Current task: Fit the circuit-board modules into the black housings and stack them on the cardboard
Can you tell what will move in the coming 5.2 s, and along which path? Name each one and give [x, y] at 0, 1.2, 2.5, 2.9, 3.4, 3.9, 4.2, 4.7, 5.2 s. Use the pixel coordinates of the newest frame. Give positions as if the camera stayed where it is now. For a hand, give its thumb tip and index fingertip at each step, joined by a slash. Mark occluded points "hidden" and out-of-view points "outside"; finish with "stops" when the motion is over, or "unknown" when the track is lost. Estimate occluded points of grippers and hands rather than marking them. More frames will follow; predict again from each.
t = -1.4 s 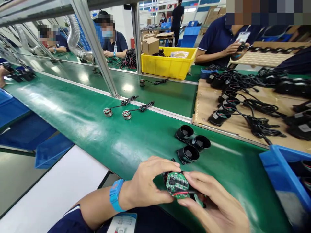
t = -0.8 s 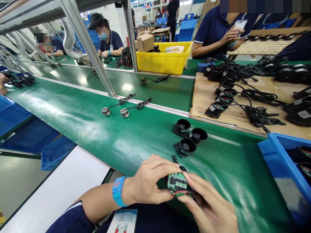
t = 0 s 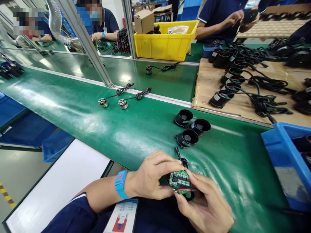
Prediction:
round circuit-board module with cable: [180, 181] [188, 139] [172, 136] [169, 133] [177, 145] [188, 122] [208, 77] [216, 81] [216, 81]
black cylindrical housing: [188, 138] [183, 140] [173, 136] [171, 133] [178, 145] [190, 119] [206, 82] [214, 84] [214, 84]
round circuit-board module with cable: [149, 70] [149, 70] [149, 70] [149, 70] [149, 70] [149, 70] [149, 70] [200, 59] [200, 58]
left hand: [181, 190]/[185, 171] [189, 153]/[187, 133] [175, 147]/[175, 126] [174, 147]/[173, 126] [178, 154]/[179, 134] [194, 131]/[192, 107] [207, 90]/[206, 76] [195, 72]/[188, 66] [195, 69]/[191, 64]
right hand: [178, 186]/[186, 174] [200, 145]/[198, 141] [204, 166]/[204, 166] [197, 161]/[197, 161] [201, 156]/[199, 156] [231, 149]/[235, 142] [265, 97]/[276, 91] [258, 82]/[264, 80] [266, 78]/[270, 75]

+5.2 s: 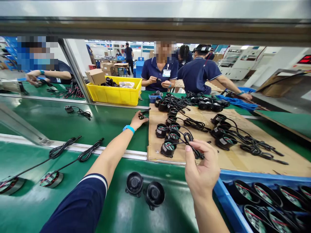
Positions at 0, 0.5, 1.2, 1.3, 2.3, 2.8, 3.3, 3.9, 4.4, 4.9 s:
black cylindrical housing: [134, 184] [134, 184] [134, 184] [134, 184] [134, 184] [134, 184] [136, 185] outside outside outside
round circuit-board module with cable: [143, 115] [102, 158] outside outside hidden hidden hidden hidden outside outside
left hand: [146, 117]/[142, 113] [121, 156]/[115, 132] outside outside outside outside [140, 209]/[133, 174] outside outside outside
right hand: [188, 148]/[190, 144] [174, 167]/[177, 161] outside outside outside outside outside outside outside outside

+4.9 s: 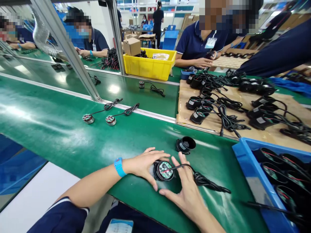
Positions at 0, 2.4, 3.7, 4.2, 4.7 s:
black cylindrical housing: [163, 170] [191, 184] [196, 113] stops
round circuit-board module with cable: [166, 170] [194, 187] [199, 110] stops
round circuit-board module with cable: [142, 85] [142, 85] [136, 157] stops
left hand: [159, 192]/[170, 155] [141, 186]/[143, 174] [141, 174]/[140, 156] [141, 171]/[143, 156] [142, 170]/[142, 156]
right hand: [161, 185]/[170, 157] [181, 184]/[188, 168] unknown

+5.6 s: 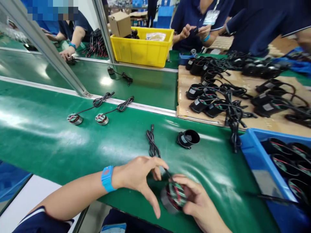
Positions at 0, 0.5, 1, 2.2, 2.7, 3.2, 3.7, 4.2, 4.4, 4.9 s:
black cylindrical housing: [189, 138] [186, 139] [168, 154] [170, 156] [175, 153] [177, 163] [195, 156] [192, 142] [193, 143] [193, 139]
round circuit-board module with cable: [173, 196] [237, 183] [179, 155] [176, 157] [176, 152] [180, 162] [203, 158] [192, 143] [193, 145] [193, 141]
round circuit-board module with cable: [111, 71] [111, 71] [111, 71] [111, 71] [111, 71] [111, 71] [111, 71] [111, 71] [130, 71] [161, 70]
left hand: [161, 212]/[164, 165] [186, 154]/[190, 133] [174, 170]/[175, 147] [177, 173]/[176, 149] [175, 168]/[173, 144] [178, 178]/[177, 153] [169, 141]/[159, 109] [153, 84]/[149, 68] [155, 80]/[152, 66] [156, 81]/[153, 75]
right hand: [185, 209]/[173, 182] [247, 183]/[251, 160] [176, 161]/[181, 147] [182, 170]/[189, 155] unknown

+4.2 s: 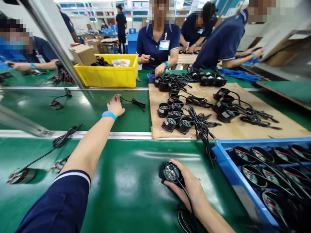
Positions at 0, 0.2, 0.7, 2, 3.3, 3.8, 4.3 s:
black cylindrical housing: [171, 173] [171, 175] [171, 171] [165, 176] [163, 200] [162, 199] [156, 127]
round circuit-board module with cable: [172, 172] [172, 173] [172, 169] [165, 178] [163, 204] [161, 201] [158, 128]
round circuit-board module with cable: [118, 98] [119, 99] [120, 102] [108, 181] stops
left hand: [126, 109]/[119, 95] [128, 104]/[123, 92] [127, 107]/[124, 101] [170, 198]/[160, 160] [174, 224]/[164, 195] [170, 216]/[161, 186] [164, 140]/[159, 118]
right hand: [168, 182]/[172, 164] [165, 183]/[177, 157] [168, 181]/[172, 163] [195, 232]/[195, 204] unknown

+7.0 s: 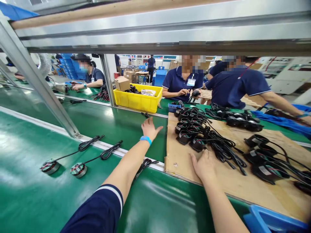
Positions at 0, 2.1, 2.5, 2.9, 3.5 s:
round circuit-board module with cable: [147, 119] hidden outside outside outside
bunch of four black housings: hidden hidden hidden outside [167, 219]

